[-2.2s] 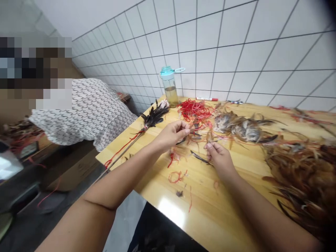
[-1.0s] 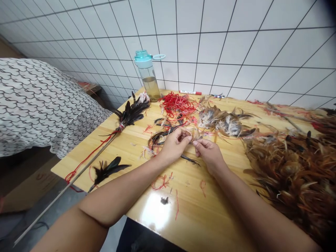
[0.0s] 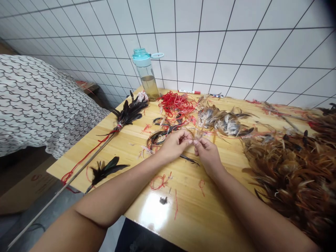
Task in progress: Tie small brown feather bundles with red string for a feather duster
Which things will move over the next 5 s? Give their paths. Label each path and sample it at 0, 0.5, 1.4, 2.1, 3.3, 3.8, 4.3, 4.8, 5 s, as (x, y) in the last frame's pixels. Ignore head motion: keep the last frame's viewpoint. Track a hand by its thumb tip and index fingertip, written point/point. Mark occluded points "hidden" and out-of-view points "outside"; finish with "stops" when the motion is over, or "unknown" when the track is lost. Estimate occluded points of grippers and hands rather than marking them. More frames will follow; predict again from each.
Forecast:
small brown feather bundle: (198, 134) (197, 135) (191, 136) (192, 136) (222, 121) (217, 124) (205, 128) (204, 131) (206, 127)
left hand: (193, 141)/(191, 141) (194, 139)/(189, 139) (194, 140)/(188, 142) (195, 142)/(191, 142) (198, 136)/(199, 136) (190, 134)/(191, 137) (200, 127)/(194, 127) (202, 133)/(199, 132) (198, 130)/(197, 127)
right hand: (192, 140)/(195, 148) (193, 141)/(194, 149) (190, 145)/(190, 150) (191, 146)/(192, 151) (220, 128)/(216, 134) (215, 129)/(211, 134) (203, 135)/(200, 139) (200, 137)/(200, 143) (204, 134)/(202, 139)

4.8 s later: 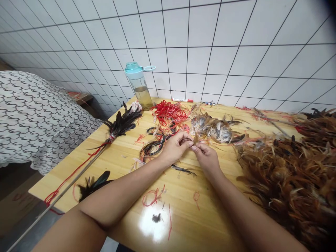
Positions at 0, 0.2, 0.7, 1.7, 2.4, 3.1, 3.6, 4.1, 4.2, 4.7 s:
small brown feather bundle: (196, 140) (198, 136) (207, 133) (200, 136) (204, 134) (203, 134) (195, 139) (195, 139) (195, 139) (191, 141)
left hand: (194, 143)/(192, 141) (191, 139)/(190, 136) (184, 144)/(185, 145) (191, 139)/(188, 140) (192, 148)/(186, 150) (186, 139)/(185, 139) (193, 146)/(190, 146) stops
right hand: (192, 146)/(193, 152) (196, 143)/(195, 148) (205, 138)/(203, 143) (197, 144)/(195, 147) (201, 141)/(198, 145) (201, 141)/(198, 146) (195, 146)/(192, 150) (194, 146)/(194, 152) (193, 146)/(195, 152) (190, 149)/(188, 153)

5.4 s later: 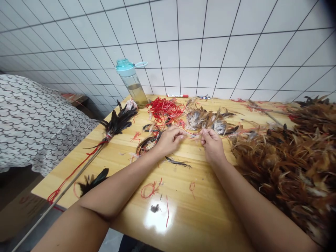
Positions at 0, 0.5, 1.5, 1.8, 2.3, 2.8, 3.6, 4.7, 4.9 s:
small brown feather bundle: (205, 124) (206, 124) (204, 124) (201, 126) (196, 128) (205, 124) (208, 123) (200, 126) (198, 128)
left hand: (183, 136)/(186, 135) (191, 136)/(190, 137) (186, 132)/(187, 134) (193, 133)/(191, 133) (194, 134)/(188, 134) (185, 126)/(185, 126) (178, 131)/(179, 132) (180, 131)/(176, 131) (194, 133)/(190, 134)
right hand: (202, 128)/(201, 133) (203, 129)/(200, 134) (200, 130)/(198, 136) (197, 132)/(195, 137) (194, 134)/(195, 141) (202, 129)/(200, 134) (205, 128)/(202, 134) (198, 132)/(194, 137) (196, 133)/(193, 138)

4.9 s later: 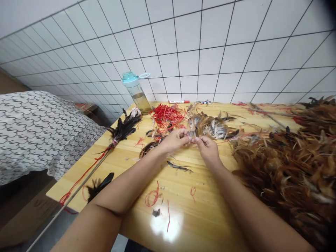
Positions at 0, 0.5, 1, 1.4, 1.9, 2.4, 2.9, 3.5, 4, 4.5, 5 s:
left hand: (194, 138)/(189, 138) (188, 134)/(186, 134) (161, 150)/(160, 150) (162, 146)/(162, 148) (161, 149)/(161, 150) (169, 141)/(168, 141) (172, 130)/(172, 130) (180, 141)/(183, 143) (191, 137)/(187, 137) (191, 140)/(190, 139) (155, 137)/(155, 137)

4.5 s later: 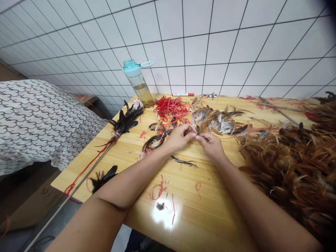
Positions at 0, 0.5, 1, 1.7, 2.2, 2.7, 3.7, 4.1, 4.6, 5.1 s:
small brown feather bundle: (200, 130) (200, 127) (200, 128) (209, 124) (212, 123) (210, 123) (210, 123) (209, 124) (209, 124) (214, 122)
left hand: (197, 135)/(196, 133) (159, 131)/(159, 131) (155, 134)/(154, 136) (181, 125)/(181, 126) (185, 113)/(186, 115) (182, 115)/(182, 116) (193, 121)/(189, 120) (207, 127)/(201, 127) (206, 129)/(202, 128) (203, 121)/(202, 121)
right hand: (196, 136)/(198, 141) (199, 134)/(199, 139) (199, 134)/(198, 139) (206, 129)/(204, 134) (209, 127)/(206, 133) (208, 128)/(205, 134) (206, 130)/(203, 135) (205, 130)/(203, 134) (205, 130)/(205, 136) (209, 128)/(207, 133)

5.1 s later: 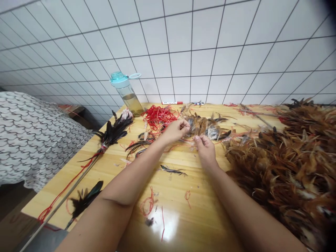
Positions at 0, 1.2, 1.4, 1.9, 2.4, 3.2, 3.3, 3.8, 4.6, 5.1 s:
small brown feather bundle: (199, 130) (128, 215) (130, 203) (158, 154) (197, 132) (192, 134) (191, 134) (188, 134) (198, 131) (193, 134)
left hand: (189, 129)/(189, 129) (218, 137)/(214, 139) (219, 138)/(214, 139) (208, 131)/(202, 131) (193, 137)/(188, 138) (194, 140)/(188, 140) (193, 141)/(187, 141) (182, 127)/(184, 129) (183, 137)/(183, 137) (184, 141)/(185, 143)
right hand: (195, 136)/(194, 140) (149, 202)/(147, 201) (153, 195)/(149, 194) (170, 163)/(169, 168) (195, 139)/(194, 145) (189, 142)/(191, 148) (189, 142)/(191, 148) (186, 145)/(187, 150) (194, 137)/(193, 142) (190, 142)/(191, 148)

